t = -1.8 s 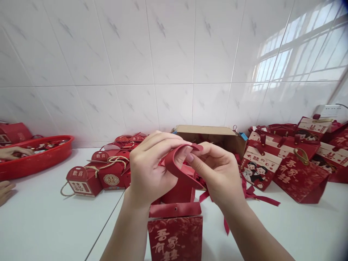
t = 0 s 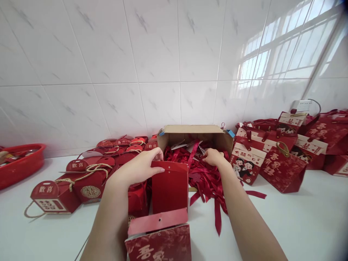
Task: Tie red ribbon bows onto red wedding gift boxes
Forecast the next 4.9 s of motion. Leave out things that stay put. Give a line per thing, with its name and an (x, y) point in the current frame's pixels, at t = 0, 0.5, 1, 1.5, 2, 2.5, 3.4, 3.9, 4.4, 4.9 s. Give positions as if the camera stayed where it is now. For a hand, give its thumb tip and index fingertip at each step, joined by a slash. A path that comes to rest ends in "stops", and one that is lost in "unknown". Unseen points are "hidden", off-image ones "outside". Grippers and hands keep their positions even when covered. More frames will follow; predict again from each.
red leather handle strap: (225, 139) (222, 145) (194, 153) hidden hidden hidden hidden hidden hidden (192, 170)
plain red gift box: (170, 188) (176, 188) (177, 188) (176, 192) (173, 193) (174, 194) (174, 194) (175, 196) (178, 185) (163, 162)
white wedding couple card: (204, 153) (213, 148) (187, 153) (178, 172) (179, 181) (178, 183) (174, 185) (174, 188) (176, 174) (159, 145)
left hand: (163, 167)/(161, 163) (170, 172)/(169, 168) (170, 172)/(168, 170) (169, 172)/(172, 147) (164, 171)/(175, 168) (160, 174)/(166, 167) (158, 182)/(171, 166) (169, 181)/(168, 182) (171, 163)/(169, 167) (145, 134)/(147, 135)
right hand: (201, 157)/(203, 156) (218, 141)/(216, 140) (198, 145)/(188, 145) (203, 187)/(192, 186) (200, 197)/(190, 197) (197, 197)/(187, 198) (191, 185)/(186, 185) (189, 185)/(183, 186) (182, 161)/(173, 161) (206, 163)/(196, 161)

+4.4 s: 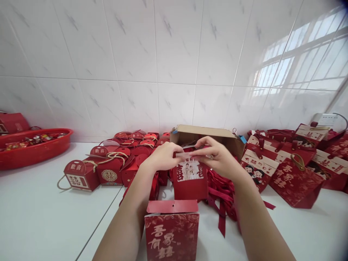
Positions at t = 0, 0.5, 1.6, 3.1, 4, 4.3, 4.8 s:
red leather handle strap: hidden (213, 160) (193, 164) (205, 161) (207, 144) (196, 139) (176, 179)
plain red gift box: (190, 178) (182, 154) (194, 166) (200, 168) (217, 154) (216, 154) (203, 159)
white wedding couple card: (189, 168) (180, 138) (192, 153) (200, 156) (217, 147) (213, 151) (200, 161)
left hand: (184, 158)/(182, 162) (170, 128)/(169, 129) (190, 142)/(185, 147) (199, 157)/(203, 153) (190, 152)/(186, 160) (164, 131)/(165, 133) (174, 147)/(169, 140)
right hand: (196, 157)/(188, 156) (224, 157)/(221, 151) (199, 151)/(194, 149) (207, 150)/(221, 140) (225, 140)/(245, 137) (222, 150)/(240, 144) (209, 174)/(222, 171)

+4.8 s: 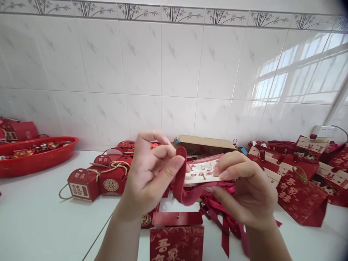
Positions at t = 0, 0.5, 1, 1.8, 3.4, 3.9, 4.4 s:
red leather handle strap: (182, 188) (190, 188) (190, 186) (186, 189) (184, 183) outside (329, 180)
plain red gift box: (206, 170) (210, 169) (210, 170) (206, 167) (199, 165) (322, 209) (321, 212)
white wedding couple card: (203, 172) (211, 168) (210, 169) (207, 167) (199, 163) (337, 200) (324, 203)
left hand: (180, 159)/(176, 153) (189, 173)/(210, 173) (203, 175)/(206, 169) (188, 170)/(201, 174) (200, 183)/(201, 167) unknown
right hand: (211, 185)/(223, 182) (212, 182)/(224, 180) (210, 184)/(224, 182) (215, 178)/(220, 191) (209, 177)/(230, 188) (345, 181)/outside (313, 232)/outside

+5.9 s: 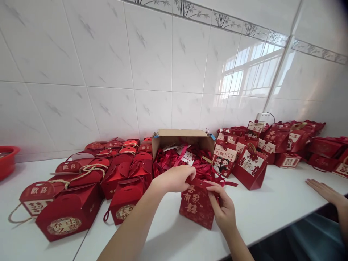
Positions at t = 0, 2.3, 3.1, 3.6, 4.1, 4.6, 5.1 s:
red floral gift box with gold characters: (198, 203) (146, 178) (146, 191) (197, 202) (201, 197) (197, 194) (183, 178)
gold handle strap: (207, 160) (193, 133) (233, 198) (236, 204) (241, 200) (236, 194) (188, 196)
left hand: (189, 188)/(191, 183) (140, 145)/(135, 143) (145, 162)/(141, 163) (194, 194)/(199, 199) (198, 187)/(208, 195) (201, 183)/(205, 186) (177, 148)/(172, 137)
right hand: (210, 194)/(207, 189) (201, 144)/(200, 145) (218, 172)/(222, 174) (220, 184)/(219, 188) (228, 182)/(222, 183) (215, 167)/(202, 173) (194, 163)/(193, 166)

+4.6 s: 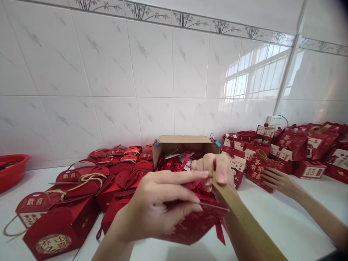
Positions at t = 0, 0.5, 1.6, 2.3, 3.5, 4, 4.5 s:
red floral gift box with gold characters: (193, 219) (175, 198) (192, 173) (194, 166) (180, 171) (184, 169) (180, 170)
gold handle strap: (246, 220) (180, 222) (176, 205) (169, 190) (163, 178) (163, 173) (171, 188)
left hand: (198, 204)/(203, 208) (171, 158)/(166, 145) (170, 170)/(171, 151) (163, 175)/(177, 174) (165, 169)/(177, 161) (170, 167)/(180, 166) (175, 181)/(182, 174)
right hand: (216, 184)/(202, 187) (190, 178)/(188, 183) (184, 170)/(196, 170) (192, 158)/(200, 161) (176, 175)/(188, 182) (175, 176)/(189, 179) (180, 173)/(185, 173)

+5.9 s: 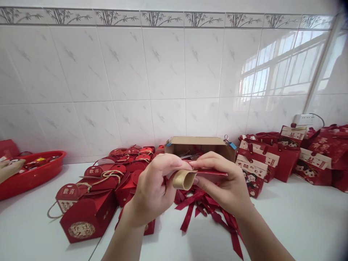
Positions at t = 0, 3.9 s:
red floral gift box with gold characters: (202, 175) (269, 187)
gold handle strap: (184, 180) (272, 168)
right hand: (192, 177)/(189, 166) (208, 145)/(203, 147)

